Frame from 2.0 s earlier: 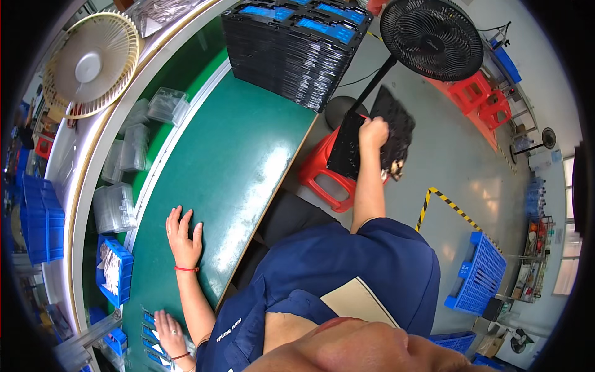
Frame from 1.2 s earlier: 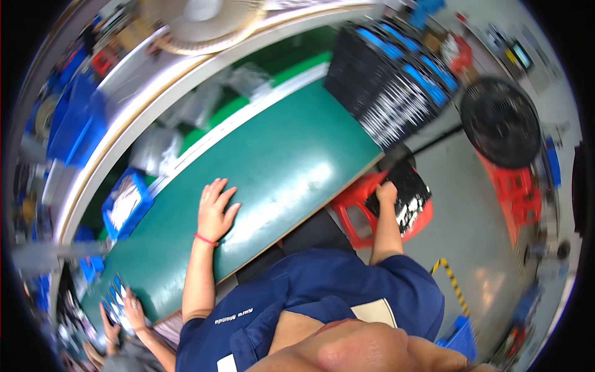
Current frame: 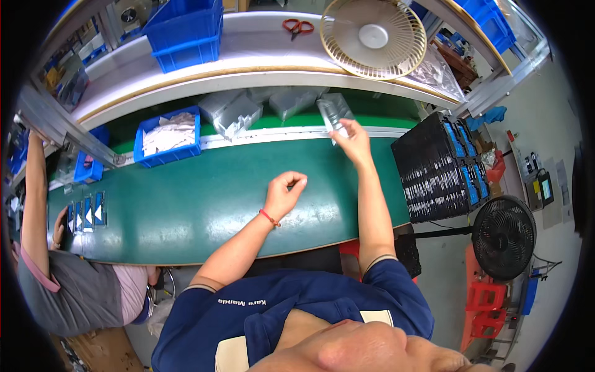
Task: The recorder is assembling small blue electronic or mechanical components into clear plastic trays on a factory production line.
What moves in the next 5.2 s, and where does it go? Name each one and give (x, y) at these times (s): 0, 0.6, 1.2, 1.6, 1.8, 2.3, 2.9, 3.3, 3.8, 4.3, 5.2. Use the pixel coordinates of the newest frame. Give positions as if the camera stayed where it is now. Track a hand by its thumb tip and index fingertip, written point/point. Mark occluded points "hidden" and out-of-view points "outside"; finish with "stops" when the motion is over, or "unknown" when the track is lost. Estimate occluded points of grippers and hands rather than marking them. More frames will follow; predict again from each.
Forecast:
clear plastic tray: (336, 115) (297, 168) (304, 184) (302, 193) stops
clear plastic tray: (336, 115) (304, 167) (329, 184) stops
clear plastic tray: hidden hidden (338, 107) (348, 105) (348, 105) (288, 153) (289, 156) (285, 157) (290, 162) (257, 190) (256, 181)
clear plastic tray: hidden hidden hidden hidden hidden hidden hidden (311, 133) (295, 164) (343, 173) (340, 188)
clear plastic tray: hidden hidden hidden hidden hidden hidden hidden (308, 127) (326, 127) stops
left hand: (304, 182)/(304, 179) (289, 171)/(291, 175) (295, 182)/(292, 184) (296, 182)/(293, 184) (294, 177)/(292, 180) (284, 161)/(285, 163) (285, 162)/(287, 165) (279, 161)/(281, 163) (281, 168)/(284, 170) (240, 186)/(241, 189) (276, 220)/(274, 199)
right hand: (327, 135)/(337, 123) (312, 181)/(319, 171) (336, 118)/(350, 112) (345, 114)/(360, 109) (343, 117)/(356, 109) (294, 176)/(302, 156) (333, 158)/(350, 142) (307, 154)/(314, 137) (291, 175)/(298, 149) (338, 178)/(347, 166) (472, 156)/(474, 162)

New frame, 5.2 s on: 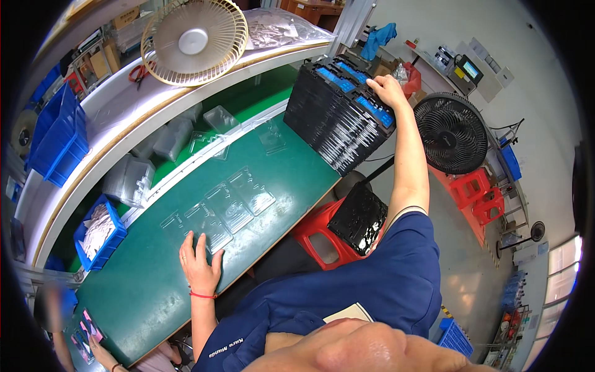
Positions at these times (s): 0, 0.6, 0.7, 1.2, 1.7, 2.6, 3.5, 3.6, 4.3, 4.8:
blue and black battery: (386, 96) hidden hidden hidden hidden hidden (202, 249) (199, 252) (183, 237) (159, 268)
blue and black battery: (375, 111) (371, 107) (370, 104) hidden hidden hidden (189, 256) (185, 262) (183, 264) (212, 220)
blue and black battery: (351, 72) (351, 72) (351, 72) (348, 63) hidden hidden (182, 260) (177, 267) (175, 274) (190, 259)
blue and black battery: (335, 79) (335, 79) (335, 79) (335, 79) (335, 79) (337, 60) (184, 261) (179, 268) (175, 276) (191, 262)
left hand: (218, 252)/(203, 236) (201, 249)/(195, 241) (201, 249)/(195, 242) (195, 251)/(192, 246) (192, 250)/(189, 246) (196, 247)/(194, 244) (210, 260)/(202, 244) (204, 265)/(194, 249) (195, 273)/(183, 255) (200, 261)/(191, 244)
right hand: (367, 81)/(373, 86) (349, 94)/(363, 90) (344, 100)/(359, 95) (338, 68)/(358, 67) (323, 64)/(342, 58) (317, 54)/(338, 51) (189, 243)/(180, 234) (189, 245)/(178, 237) (180, 229)/(175, 212) (205, 216)/(200, 201)

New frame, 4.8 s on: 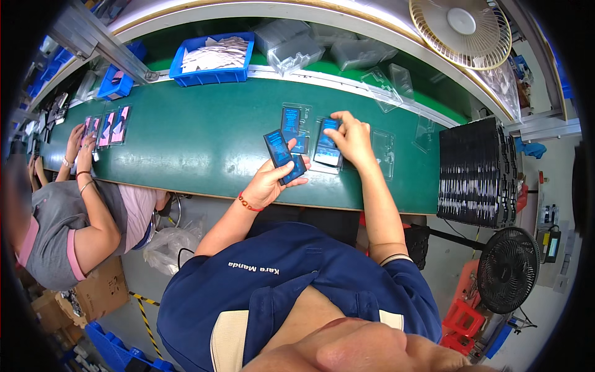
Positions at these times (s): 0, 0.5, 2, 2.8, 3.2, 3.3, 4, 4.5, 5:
clear plastic tray: (382, 154) (382, 154) (343, 147) stops
blue and black battery: (328, 142) (268, 159) stops
blue and black battery: (280, 152) (344, 144) (312, 147) stops
blue and black battery: (280, 155) (302, 151) (342, 146) stops
white triangular piece: hidden hidden hidden hidden (205, 60) (228, 79) (242, 135) (276, 137) (247, 142)
white triangular piece: hidden hidden hidden hidden (205, 60) (229, 78) (247, 133) (280, 140) (284, 152)
white triangular piece: hidden hidden hidden hidden (205, 60) (229, 78) (252, 133) (284, 153) (311, 155)
left hand: (292, 163)/(293, 142) (317, 167)/(314, 149) (287, 149)/(284, 122) (222, 43)/(221, 41) (212, 60)/(212, 53) (229, 79)/(227, 70) (248, 135)/(244, 128) (276, 140)/(271, 121) (230, 61)/(229, 54)
right hand: (325, 134)/(333, 119) (341, 141)/(348, 118) (332, 155)/(352, 133) unknown

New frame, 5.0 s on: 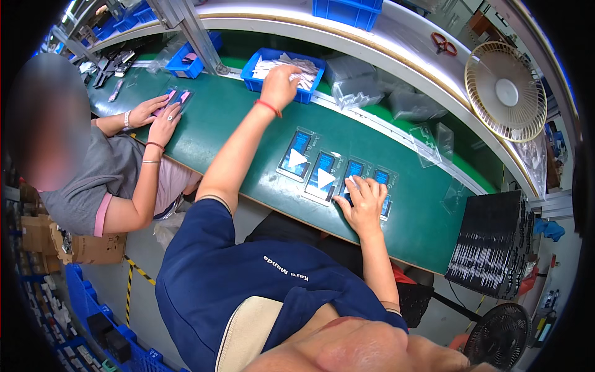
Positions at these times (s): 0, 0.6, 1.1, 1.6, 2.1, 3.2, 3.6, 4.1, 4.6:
black plastic tray: (526, 244) (526, 244) (526, 244) (526, 244) (526, 244) (510, 315) (414, 315) (432, 300) (432, 300)
clear plastic tray: (323, 177) (323, 177) (323, 177) (301, 157) (197, 111) hidden hidden hidden hidden
clear plastic tray: (351, 179) (351, 179) (351, 179) (323, 171) (214, 119) hidden hidden hidden hidden
clear plastic tray: (297, 153) (297, 153) (297, 153) (277, 140) (186, 103) hidden hidden hidden hidden
clear plastic tray: (382, 193) (382, 193) (382, 193) (355, 177) (250, 130) hidden hidden hidden hidden
clear plastic tray: (454, 196) (454, 196) (454, 196) (454, 196) (454, 196) (454, 196) (454, 196) (454, 196) (445, 187)
blue and black battery: (297, 152) (297, 152) (297, 152) (278, 137) (186, 103) hidden hidden hidden hidden
blue and black battery: (322, 176) (322, 176) (322, 176) (302, 152) (198, 110) hidden hidden hidden hidden
blue and black battery: (351, 178) (351, 178) (351, 178) (323, 167) (214, 118) hidden hidden hidden hidden
blue and black battery: (381, 189) (381, 189) (381, 189) (355, 173) (249, 129) hidden hidden hidden hidden
white triangular piece: (296, 159) (296, 159) (296, 159) (271, 144) hidden hidden hidden hidden hidden
white triangular piece: (324, 179) (324, 179) (310, 171) (297, 164) (196, 116) hidden hidden hidden hidden
white triangular piece: (349, 189) (351, 186) (351, 184) (321, 172) (211, 118) hidden hidden hidden hidden
white triangular piece: hidden (292, 61) (378, 190) (349, 182) (244, 131) hidden hidden hidden hidden
left hand: (300, 81)/(301, 75) (290, 67)/(291, 69) (346, 197)/(345, 180) (303, 176)/(296, 150) (198, 119)/(194, 107) (344, 184)/(360, 172) (343, 183)/(359, 174) (346, 187)/(360, 175) (348, 189)/(360, 175)
right hand: (338, 197)/(350, 181) (345, 193)/(356, 177) (378, 192)/(385, 186) (320, 202)/(333, 168) (259, 155)/(267, 120) (480, 312)/(486, 318) (401, 278)/(401, 286) (394, 275)/(395, 280) (405, 172)/(423, 158)

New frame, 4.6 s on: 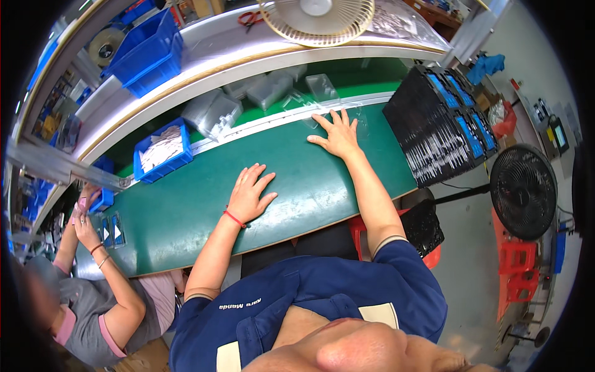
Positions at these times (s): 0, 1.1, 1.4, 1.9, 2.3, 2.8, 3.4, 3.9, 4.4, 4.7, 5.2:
clear plastic tray: (354, 121) (280, 167) (278, 168) (279, 169) (269, 172) stops
clear plastic tray: hidden (323, 86) (326, 85) (337, 83) (300, 143) (247, 163) (244, 183) stops
clear plastic tray: hidden (324, 86) (326, 85) (337, 83) (304, 144) (341, 144) (325, 159) stops
blue and black battery: (483, 130) (483, 130) (483, 130) (483, 130) (483, 130) (483, 130) (483, 130) (482, 129) (475, 117) hidden hidden
left hand: (273, 195)/(273, 176) (313, 198)/(314, 179) (312, 199)/(312, 180) (312, 198)/(312, 179) (303, 165)/(302, 157) (242, 173)/(244, 174) (233, 186)/(223, 179) (221, 185)/(214, 179) (221, 186)/(217, 182) (221, 187)/(220, 186) (221, 187)/(221, 191)
right hand: (310, 140)/(316, 116) (325, 101)/(339, 100) (327, 101)/(340, 100) (336, 102)/(353, 91) (310, 173)/(318, 143) (335, 163)/(349, 144) (331, 172)/(344, 155) (470, 105)/(474, 111) (461, 105)/(475, 111) (443, 117)/(464, 117) (436, 70)/(452, 77)

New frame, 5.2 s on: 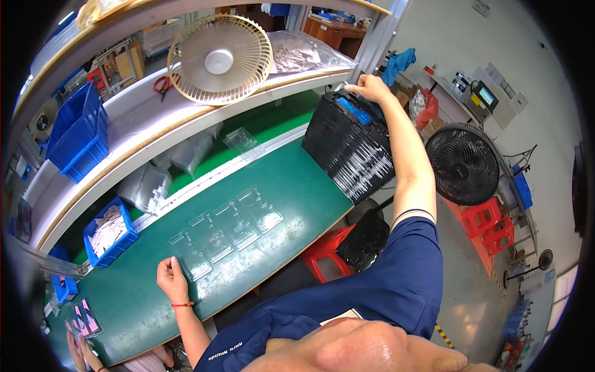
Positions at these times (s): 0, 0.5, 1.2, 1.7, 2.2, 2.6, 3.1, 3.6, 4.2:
blue and black battery: hidden hidden hidden (235, 245) (201, 269) (188, 260) (177, 260) stops
blue and black battery: hidden hidden hidden hidden (188, 277) (170, 289) (212, 227) (210, 239) (208, 241)
blue and black battery: (361, 96) (357, 96) hidden hidden (189, 277) (173, 289) (187, 269) (190, 262) (239, 224)
blue and black battery: (354, 110) (354, 110) (360, 97) (270, 188) (187, 280) (173, 292) (187, 272) (190, 267) (205, 258)
left hand: (172, 259)/(173, 263) (173, 260)/(174, 264) (172, 257)/(173, 259) (266, 254)/(251, 227) (207, 280)/(196, 259) (186, 292)/(175, 276) (198, 270)/(187, 255) (202, 269)/(191, 252) (219, 260)/(209, 247)
right hand: (344, 90)/(361, 90) (341, 91)/(357, 88) (337, 87)/(356, 85) (210, 237)/(227, 227) (199, 254)/(192, 247) (189, 248)/(182, 230) (211, 223)/(202, 208) (208, 240)/(209, 220) (235, 223)/(235, 207)

